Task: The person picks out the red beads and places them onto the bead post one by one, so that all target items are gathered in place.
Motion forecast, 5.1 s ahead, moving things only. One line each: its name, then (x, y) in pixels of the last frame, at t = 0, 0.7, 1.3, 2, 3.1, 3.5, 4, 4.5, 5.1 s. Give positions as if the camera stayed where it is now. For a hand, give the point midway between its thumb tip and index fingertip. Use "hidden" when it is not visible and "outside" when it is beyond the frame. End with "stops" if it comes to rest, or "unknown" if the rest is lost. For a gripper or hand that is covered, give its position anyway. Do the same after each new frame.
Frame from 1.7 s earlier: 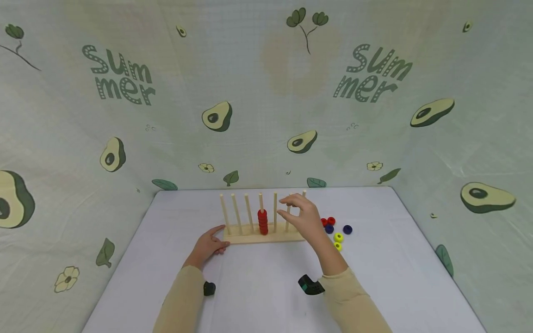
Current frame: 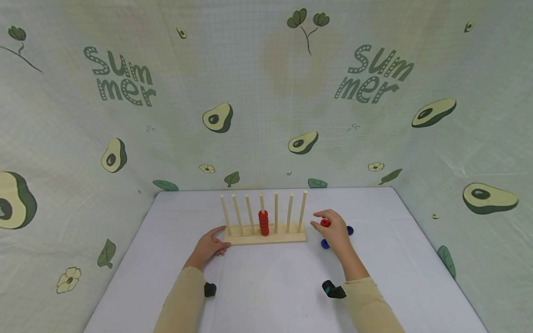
red bead: (325, 223) (325, 223) (325, 223) (324, 223) (324, 222) (323, 221) (321, 220) (317, 219) (308, 215)

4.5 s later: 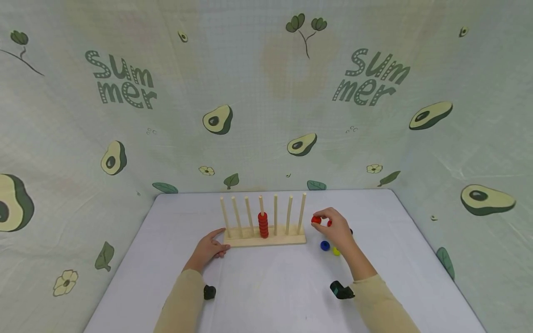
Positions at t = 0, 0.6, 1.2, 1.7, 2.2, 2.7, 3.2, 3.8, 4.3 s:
red bead: (316, 220) (307, 216) (297, 210) (287, 206) (278, 200) (271, 198) (266, 197) (263, 195) (262, 193)
right hand: (316, 221) (305, 218) (295, 212) (285, 209) (277, 203) (270, 201) (264, 199) (262, 197) (261, 195)

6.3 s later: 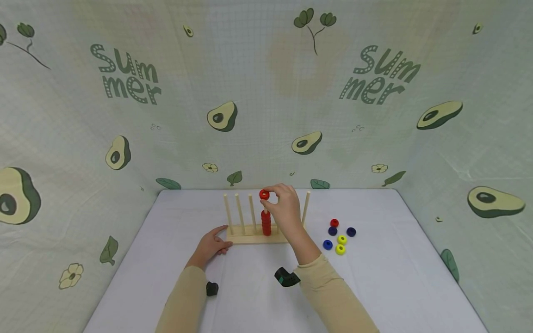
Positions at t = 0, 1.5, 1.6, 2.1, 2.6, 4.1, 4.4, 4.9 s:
red bead: (264, 194) (264, 196) (264, 196) (266, 210) stops
right hand: (263, 197) (263, 198) (263, 198) (264, 199) (264, 199) (276, 212) (282, 213) (292, 217)

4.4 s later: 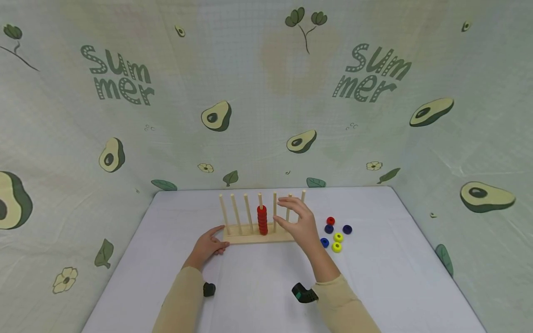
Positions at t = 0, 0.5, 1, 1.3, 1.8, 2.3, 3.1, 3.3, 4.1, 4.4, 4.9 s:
right hand: (277, 212) (287, 216) (297, 217) (303, 218) (310, 220) (316, 222) (325, 222) (327, 221) (332, 220) stops

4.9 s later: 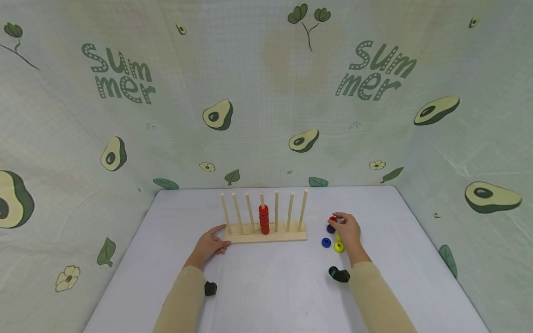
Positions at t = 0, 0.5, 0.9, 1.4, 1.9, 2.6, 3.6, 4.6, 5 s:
red bead: (333, 219) (333, 219) (334, 218) (334, 218) (334, 218) (334, 216) (333, 215) (319, 219) (313, 217)
right hand: (335, 220) (336, 221) (336, 222) (336, 222) (336, 222) (338, 218) (335, 216) (321, 221) (314, 219)

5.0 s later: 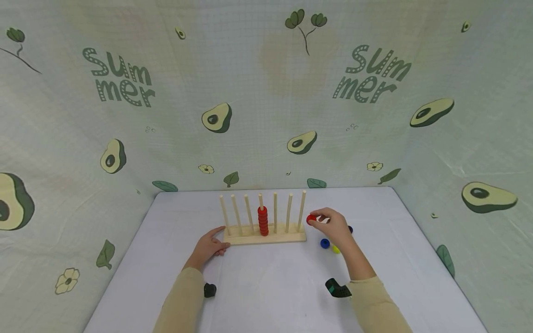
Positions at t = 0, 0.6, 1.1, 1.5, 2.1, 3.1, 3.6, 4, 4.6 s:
red bead: (311, 218) (301, 217) (292, 213) (286, 209) (277, 198) (267, 196) (264, 194) stops
right hand: (313, 220) (301, 219) (291, 215) (285, 211) (275, 200) (265, 196) (262, 195) stops

